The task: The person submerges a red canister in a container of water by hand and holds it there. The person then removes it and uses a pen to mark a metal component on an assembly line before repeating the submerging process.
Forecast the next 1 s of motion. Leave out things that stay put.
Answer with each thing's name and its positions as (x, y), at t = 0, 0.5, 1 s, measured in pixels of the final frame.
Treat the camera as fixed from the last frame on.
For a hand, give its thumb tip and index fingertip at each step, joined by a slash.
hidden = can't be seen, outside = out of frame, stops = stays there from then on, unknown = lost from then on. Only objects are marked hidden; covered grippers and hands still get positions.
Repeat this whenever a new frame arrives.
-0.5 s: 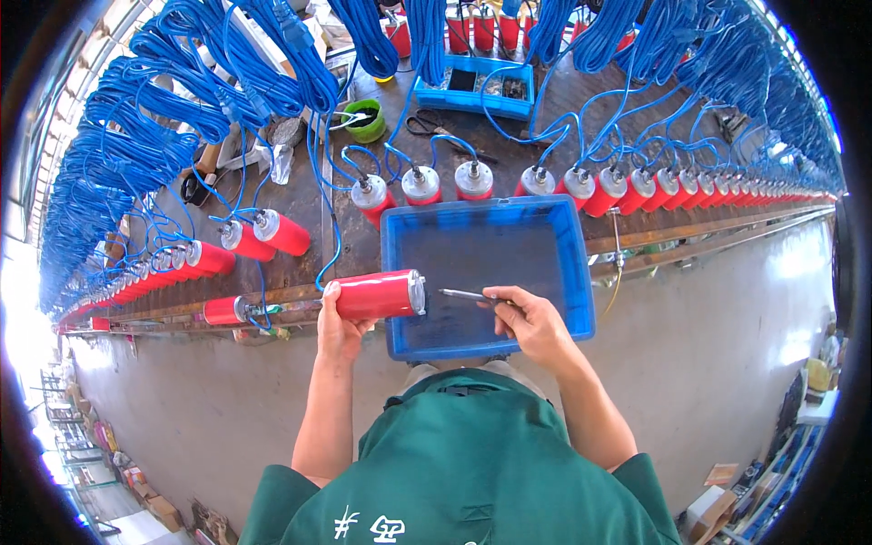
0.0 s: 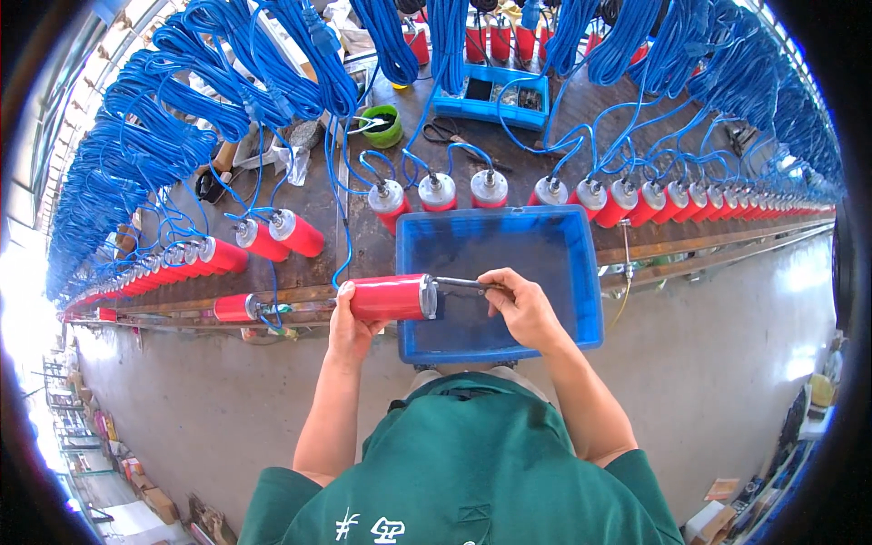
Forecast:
right hand: (490, 292)/(483, 281) (487, 277)/(487, 286) (492, 266)/(497, 297)

